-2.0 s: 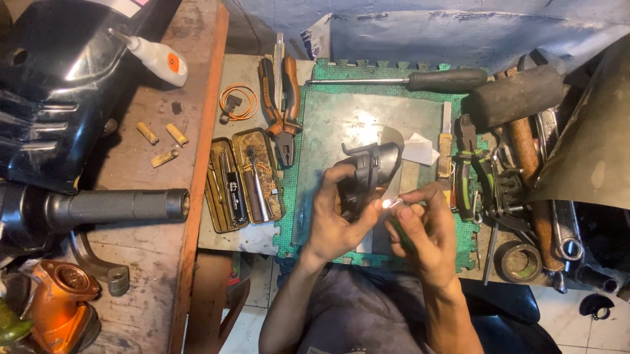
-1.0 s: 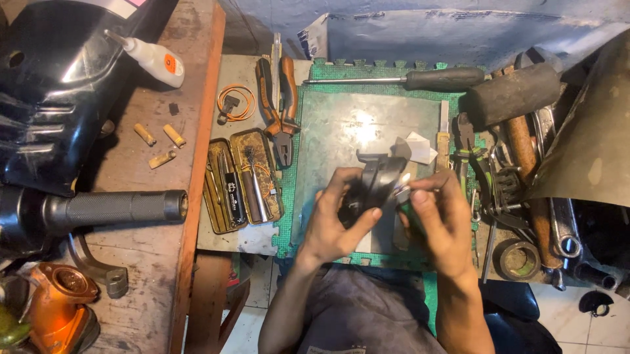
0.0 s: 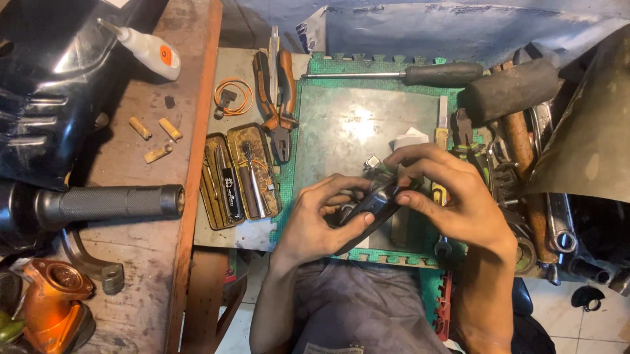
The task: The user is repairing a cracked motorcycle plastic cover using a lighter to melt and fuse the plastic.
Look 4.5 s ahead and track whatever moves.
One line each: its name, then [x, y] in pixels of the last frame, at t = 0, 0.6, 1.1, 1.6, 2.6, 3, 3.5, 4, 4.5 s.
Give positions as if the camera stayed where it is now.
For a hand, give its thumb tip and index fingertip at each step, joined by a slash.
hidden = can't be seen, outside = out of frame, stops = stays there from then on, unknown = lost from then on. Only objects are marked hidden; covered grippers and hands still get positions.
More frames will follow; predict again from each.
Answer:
black plastic motorcycle cover: [368, 210] [369, 208] [371, 190] [402, 185] [407, 194] [397, 187] [393, 190] [382, 185] [390, 184]
left hand: [369, 220]/[370, 184] [373, 231]/[368, 188] [380, 206]/[350, 160] [385, 194]/[372, 165] [377, 187]/[372, 171] [385, 197]/[376, 151] [375, 190]/[380, 154] [350, 177]/[364, 150] [378, 187]/[367, 148]
right hand: [398, 199]/[403, 184] [393, 182]/[393, 179] [417, 182]/[433, 135] [389, 226]/[397, 166] [397, 234]/[402, 174] [384, 225]/[398, 169] [371, 224]/[391, 176] [366, 215]/[382, 168] [384, 219]/[384, 164]

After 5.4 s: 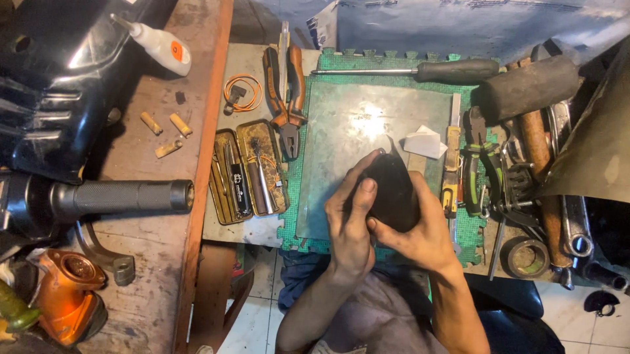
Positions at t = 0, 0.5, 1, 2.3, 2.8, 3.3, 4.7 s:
black plastic motorcycle cover: [390, 192] [394, 202] [362, 187] [363, 197] [362, 185] [367, 203] [362, 196]
green lighter: hidden hidden [394, 180] [416, 187] [408, 193] [416, 186] [412, 174]
left hand: [367, 184]/[377, 158] [349, 196]/[378, 163] [346, 172]/[352, 145] [347, 212]/[363, 151] [366, 207]/[366, 149] [354, 222]/[372, 163] [361, 212]/[365, 156]
right hand: [371, 223]/[385, 178] [382, 237]/[393, 174] [378, 240]/[401, 176] [420, 179]/[420, 168] [413, 185]/[414, 175] [421, 173]/[421, 164] [418, 164]/[423, 153]

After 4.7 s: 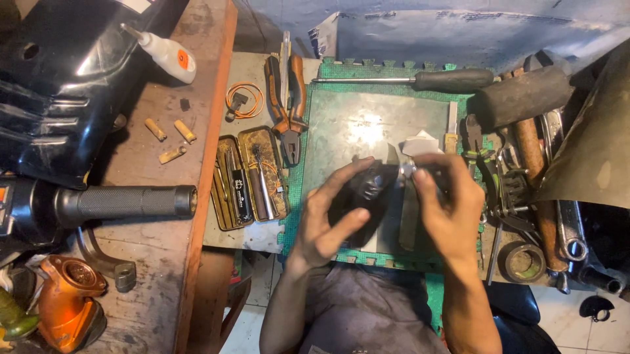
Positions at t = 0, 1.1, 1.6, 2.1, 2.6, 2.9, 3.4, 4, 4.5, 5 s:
black plastic motorcycle cover: [365, 202] [380, 210] [373, 213] [370, 224] [368, 231] [371, 236] [372, 239] [370, 242] [380, 232] [390, 226]
green lighter: [412, 180] hidden [392, 188] stops
left hand: [365, 217]/[368, 162] [395, 220]/[387, 182] [378, 209]/[376, 194] [374, 212]/[373, 205] [341, 190]/[369, 195] [352, 194]/[365, 206] [376, 204]/[372, 205] [348, 200]/[373, 190] [363, 199]/[382, 182] [405, 243]/[396, 189]
right hand: [419, 171]/[423, 160] [406, 189]/[414, 188] [395, 201]/[397, 193] [383, 209]/[391, 206] [390, 208]/[387, 193] [387, 203]/[387, 207] [384, 197]/[392, 199] [379, 210]/[363, 189] [393, 181]/[374, 174] [435, 212]/[426, 177]

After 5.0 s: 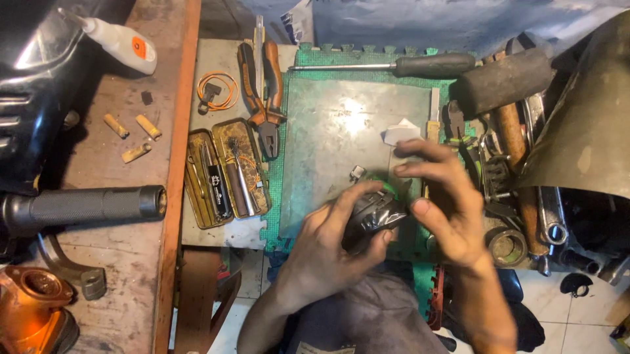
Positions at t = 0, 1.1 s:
black plastic motorcycle cover: [370, 220] [353, 211]
left hand: [386, 237]/[375, 182] [372, 207]/[364, 188]
right hand: [415, 205]/[405, 169] [378, 196]/[377, 186]

